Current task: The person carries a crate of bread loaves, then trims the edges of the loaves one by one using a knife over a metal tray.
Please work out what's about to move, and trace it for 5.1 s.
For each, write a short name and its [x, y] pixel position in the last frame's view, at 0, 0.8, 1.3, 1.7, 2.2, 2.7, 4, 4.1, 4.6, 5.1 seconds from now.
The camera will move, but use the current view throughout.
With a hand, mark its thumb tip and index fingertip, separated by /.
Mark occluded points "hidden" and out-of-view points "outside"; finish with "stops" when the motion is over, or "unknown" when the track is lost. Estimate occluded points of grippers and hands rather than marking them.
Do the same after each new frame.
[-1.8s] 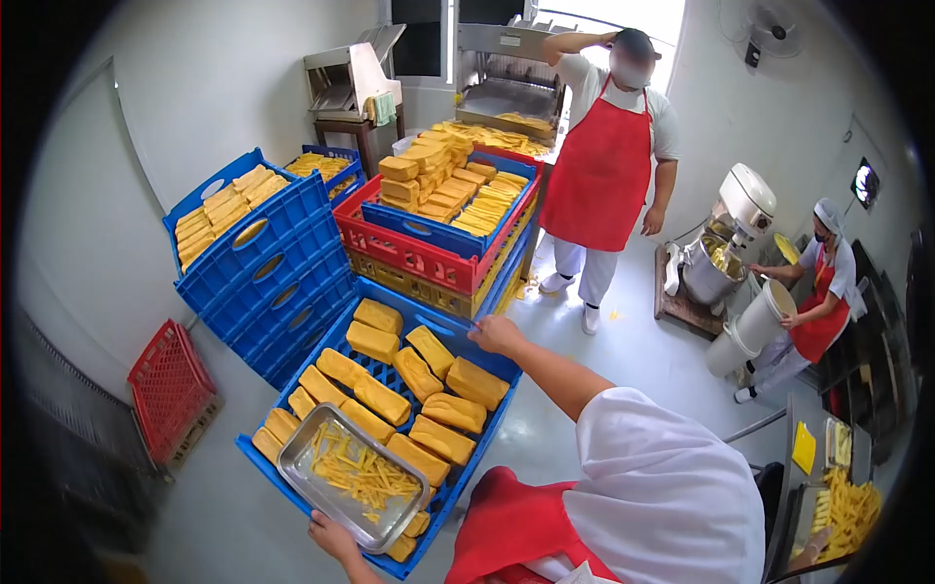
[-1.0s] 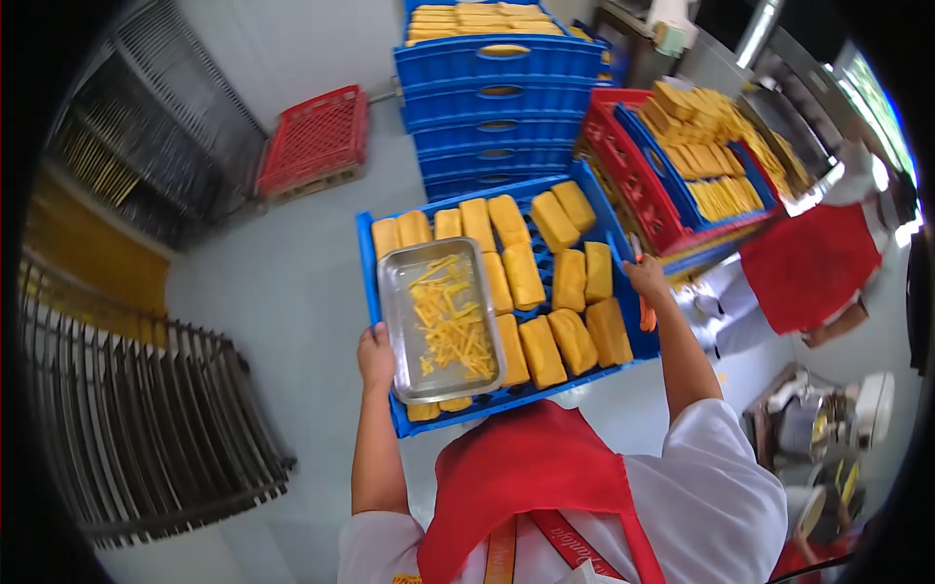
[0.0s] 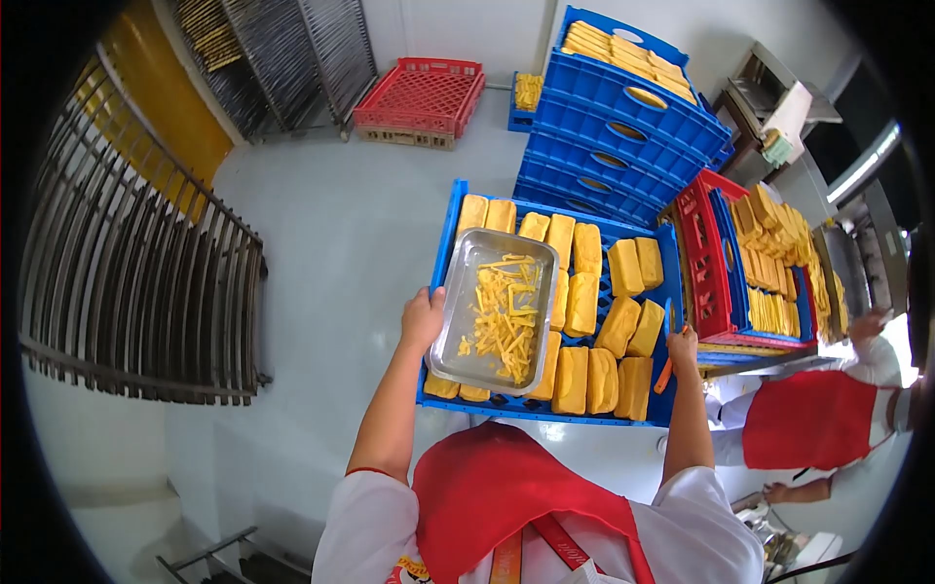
blue crate of loaves: [552, 307] [555, 314] [549, 321] [543, 320] [552, 325] [564, 304] [583, 311] stops
metal tray with trimmings: [494, 311] [495, 312] [492, 312] [491, 312] [503, 271] [538, 221] [581, 226] stops
orange-handled knife: [668, 359] [667, 359] [664, 367] [661, 379] [624, 421] [613, 401] [617, 366] [601, 279] [568, 191] [561, 202]
left hand: [439, 288]/[432, 293] [439, 288]/[430, 289] [437, 282]/[428, 288] [446, 265]/[436, 280] [486, 208]/[472, 219] [539, 168]/[520, 177] [577, 185]/[572, 179] [573, 184]/[568, 180] [575, 184]/[568, 182] [576, 187]/[577, 186]
right hand: [672, 334]/[674, 323] [674, 336]/[679, 323] [673, 341]/[679, 328] [669, 351]/[679, 339] [643, 401]/[654, 395] [642, 390]/[652, 389] [657, 371]/[667, 377] [645, 284]/[651, 286] [573, 197]/[598, 209] [530, 225]/[537, 240]

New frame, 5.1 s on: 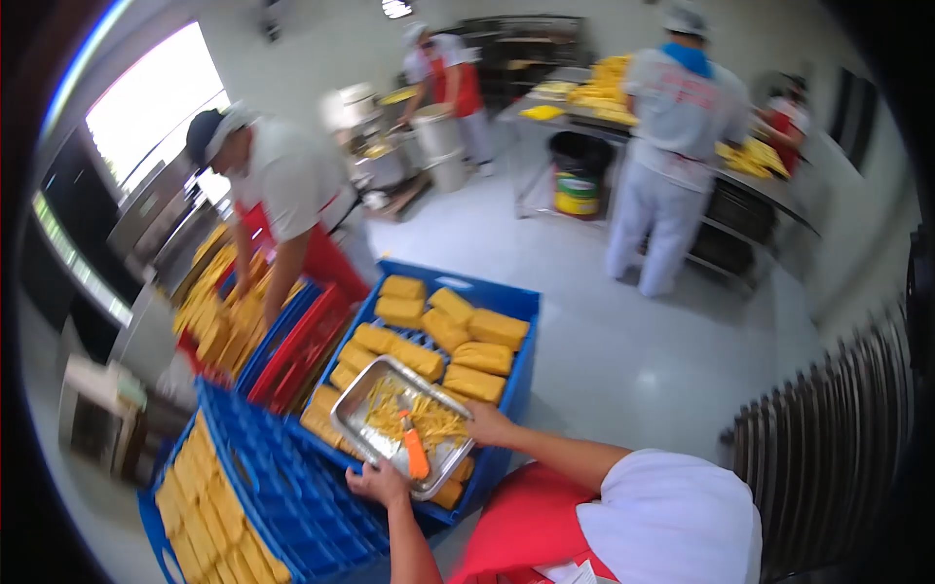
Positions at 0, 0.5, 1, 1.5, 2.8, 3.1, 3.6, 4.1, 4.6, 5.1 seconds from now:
metal tray with trimmings: [405, 426] [427, 433] [380, 432] [206, 521] [277, 523] [422, 430] [498, 367] [479, 354] [452, 348] [434, 341]
orange-handled knife: [412, 444] [435, 459] [385, 462] [206, 548] [289, 552] [452, 452] [524, 370] [504, 350] [475, 346] [453, 340]
blue crate of loaves: [219, 511] [219, 511] [219, 511] [241, 535] [299, 524] [419, 441] [474, 392] [462, 384] [437, 373] [422, 373]
yellow bread loaf: hidden hidden outside outside outside outside [464, 509] [473, 499] [444, 481] [431, 482]
yellow bread loaf: hidden hidden outside outside outside [370, 573] [491, 482] [494, 467] [464, 454] [452, 449]
yellow bread loaf: hidden hidden [183, 560] [183, 560] [189, 564] [280, 510] [408, 459] [407, 457] [386, 443] [365, 440]
yellow bread loaf: hidden hidden [191, 554] [191, 554] [214, 572] [313, 500] [433, 435] [429, 429] [405, 418] [385, 411]
left hand: [380, 459]/[372, 464] [402, 489]/[388, 468] outside [162, 583]/[151, 576] outside [272, 577]/[260, 544] [414, 512]/[396, 496] [422, 511]/[400, 496] [396, 488]/[382, 480] [375, 483]/[362, 474]
right hand: [467, 420]/[463, 413] [515, 432]/[500, 422] [469, 438]/[452, 422] [218, 513]/[219, 507] [364, 437]/[332, 394] [557, 291]/[511, 260] [553, 270]/[529, 256] [513, 255]/[488, 245] [479, 251]/[460, 237] [471, 243]/[452, 236]

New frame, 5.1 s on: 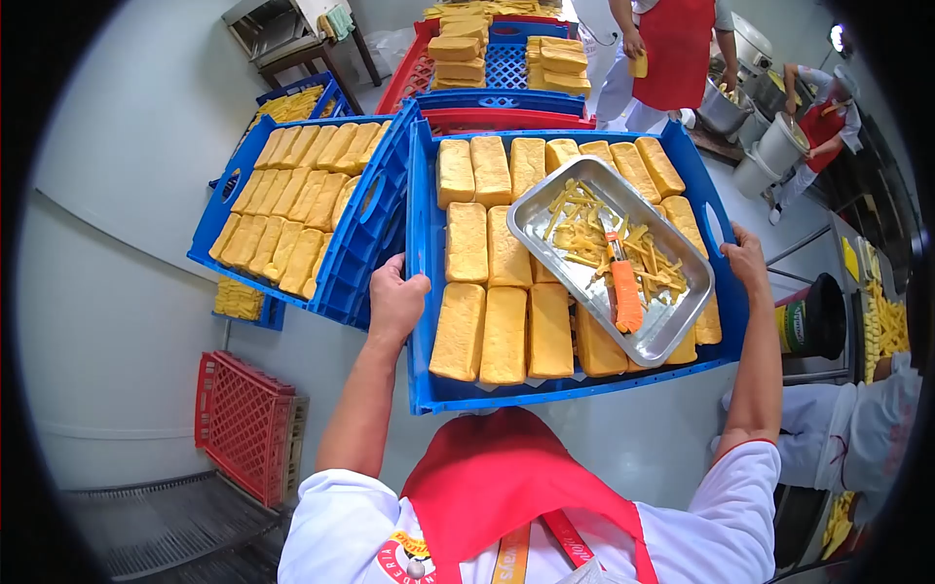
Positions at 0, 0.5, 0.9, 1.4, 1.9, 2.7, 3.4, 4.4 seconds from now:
metal tray with trimmings: [611, 260] [598, 253] [597, 258] [596, 255] [582, 249] [579, 252] [594, 260] [594, 260]
orange-handled knife: [622, 283] [603, 271] [607, 279] [605, 275] [585, 268] [576, 269] [563, 250] [625, 269]
blue crate of loaves: [570, 263] [574, 260] [569, 267] [570, 264] [558, 260] [559, 260] [561, 239] [561, 239]
yellow bread loaf: [457, 331] [476, 323] [463, 335] [467, 331] [451, 316] [438, 291] [444, 238] [550, 208]
yellow bread loaf: [504, 336] [517, 325] [509, 338] [510, 332] [495, 319] [479, 305] [475, 279] [475, 279]
yellow bread loaf: [466, 242] [470, 244] [459, 245] [461, 245] [451, 234] [455, 215] [462, 184] [462, 184]
yellow bread loaf: [508, 247] [510, 253] [505, 252] [505, 251] [493, 242] [492, 234] [497, 195] [497, 195]
left hand: [422, 280]/[426, 260] [445, 280]/[448, 278] [429, 280]/[433, 276] [431, 270]/[434, 272] [417, 256]/[419, 266] [392, 297]/[390, 265] [473, 255]/[442, 232] [556, 233]/[554, 185]
right hand: [723, 249]/[719, 223] [721, 238]/[719, 214] [724, 249]/[719, 225] [723, 245]/[721, 221] [711, 242]/[708, 220] [708, 303]/[718, 301] [577, 245]/[585, 232] [610, 257]/[617, 233]

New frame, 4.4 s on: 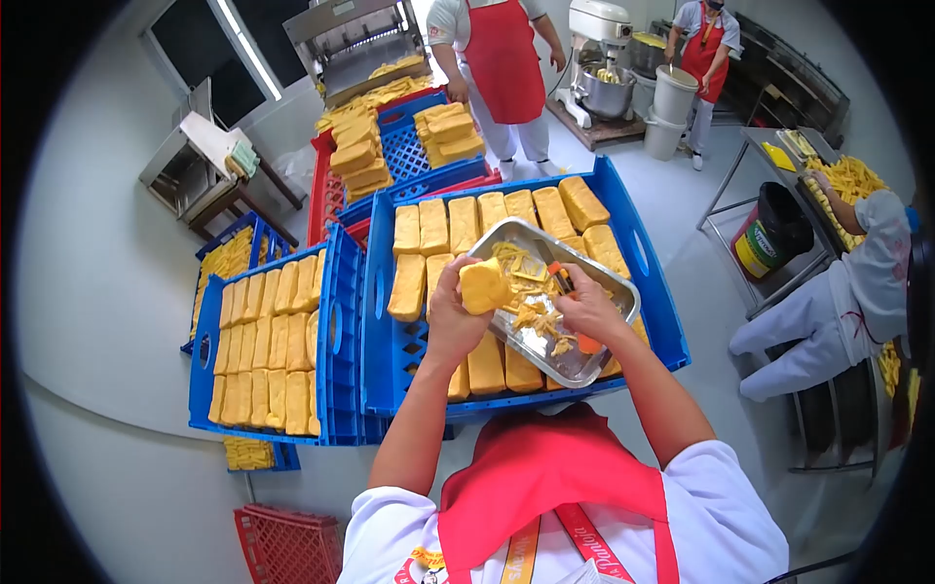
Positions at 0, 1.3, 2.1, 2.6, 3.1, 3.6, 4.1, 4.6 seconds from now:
orange-handled knife: [573, 299] [588, 290] [581, 292] [560, 279] [569, 304] [580, 356] [562, 307] [586, 323]
yellow bread loaf: [484, 285] [501, 270] [524, 278] [501, 267] [400, 345] [410, 360] stops
yellow bread loaf: [457, 380] [457, 380] [457, 380] [457, 380] [457, 380] [434, 356] [506, 315] [534, 285]
left hand: [498, 300]/[479, 263] [489, 256]/[492, 248] [503, 247]/[508, 249] [473, 250]/[489, 253] [417, 365]/[397, 335] [442, 360]/[410, 331] [506, 333]/[498, 287] [537, 302]/[528, 264]
right hand: [555, 296]/[553, 272] [574, 284]/[585, 295] [535, 291]/[560, 297] [525, 297]/[561, 291] [546, 315]/[570, 311] [550, 384]/[572, 370] [534, 305]/[555, 319] [544, 320]/[566, 337]

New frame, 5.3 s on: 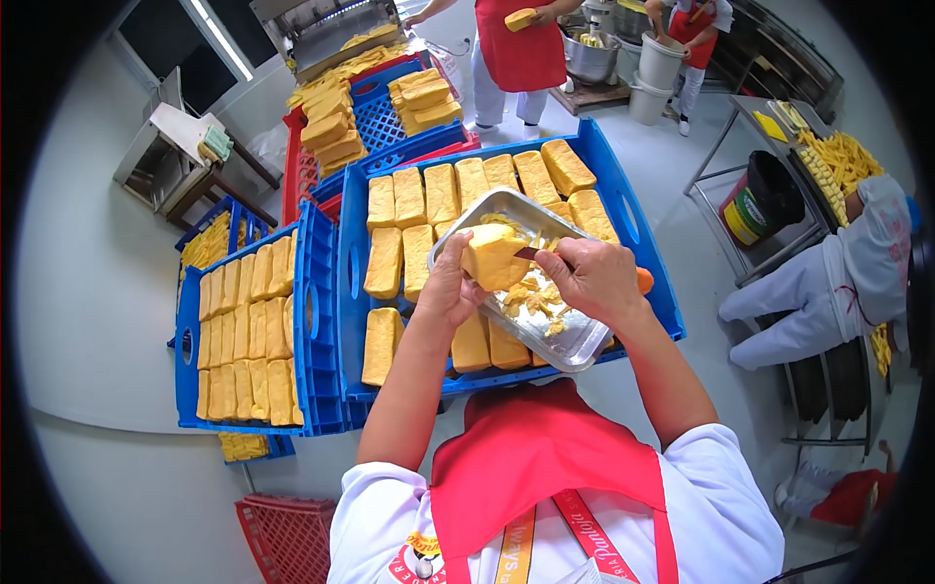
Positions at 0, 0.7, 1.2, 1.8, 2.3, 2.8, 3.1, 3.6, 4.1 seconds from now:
orange-handled knife: [581, 267] [588, 267] [569, 309] [571, 337] [579, 281] [567, 273] [577, 287] [579, 267] [581, 272]
yellow bread loaf: [495, 257] [508, 244] [402, 282] [427, 331] stops
yellow bread loaf: [383, 263] [383, 263] [383, 263] [381, 249] [422, 246] [511, 265] [519, 250] [504, 251] [515, 244]
left hand: [466, 232]/[480, 232] [482, 224]/[493, 224] [405, 279]/[360, 246] [390, 261]/[375, 261] [449, 265]/[419, 226] [521, 282]/[506, 242] [526, 270]/[512, 228] [479, 214]/[504, 224] [496, 212]/[507, 218]
right hand: [539, 255]/[566, 268] [537, 262]/[571, 281] [531, 332]/[566, 316] [553, 354]/[566, 343] [558, 275]/[571, 291] [530, 263]/[552, 280] [529, 276]/[546, 300] [545, 258]/[570, 268] [525, 275]/[561, 281]

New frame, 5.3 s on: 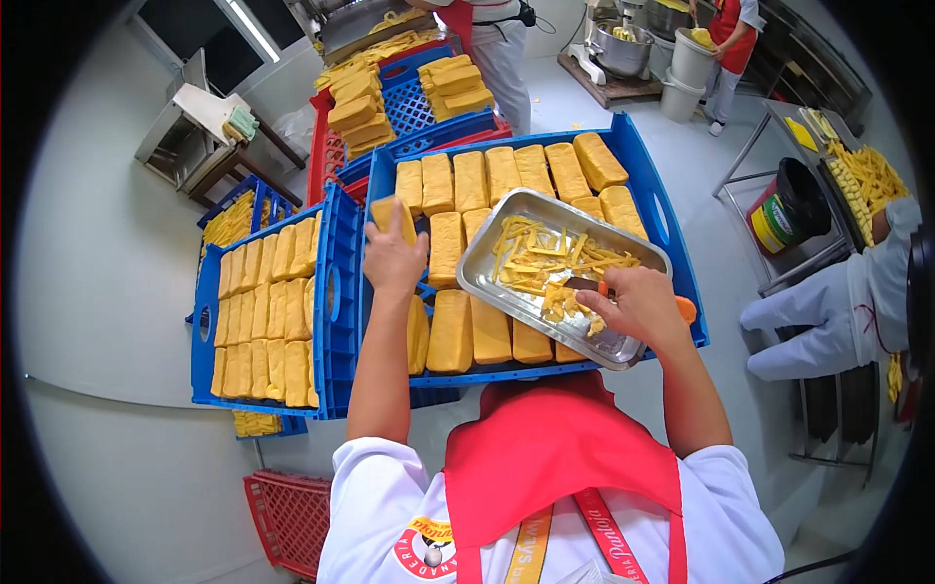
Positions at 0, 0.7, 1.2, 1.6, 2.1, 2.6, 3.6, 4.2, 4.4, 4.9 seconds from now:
orange-handled knife: [621, 295] [622, 305] [614, 271] [618, 275] [638, 270] [622, 264] [617, 311] [610, 322] stops
yellow bread loaf: [393, 222] [406, 250] stops
yellow bread loaf: [446, 248] [432, 227] [542, 265] [556, 262] [532, 232] [544, 252] [473, 205] [436, 245] [433, 255] [433, 255]
left hand: [424, 237]/[393, 208] [434, 224]/[409, 204] [541, 272]/[540, 231] [563, 278]/[563, 233] [517, 225]/[523, 216] [518, 227]/[545, 228] [463, 188]/[461, 176] [452, 257]/[429, 237] [513, 303]/[479, 293] [507, 331]/[478, 305]
right hand: [581, 299]/[610, 300] [594, 299]/[616, 310] [576, 257]/[602, 274] [573, 273]/[607, 287] [601, 260]/[622, 272] [585, 252]/[611, 265] [570, 338]/[609, 316] [589, 326]/[602, 320] [587, 321]/[599, 318] [584, 331]/[594, 322]

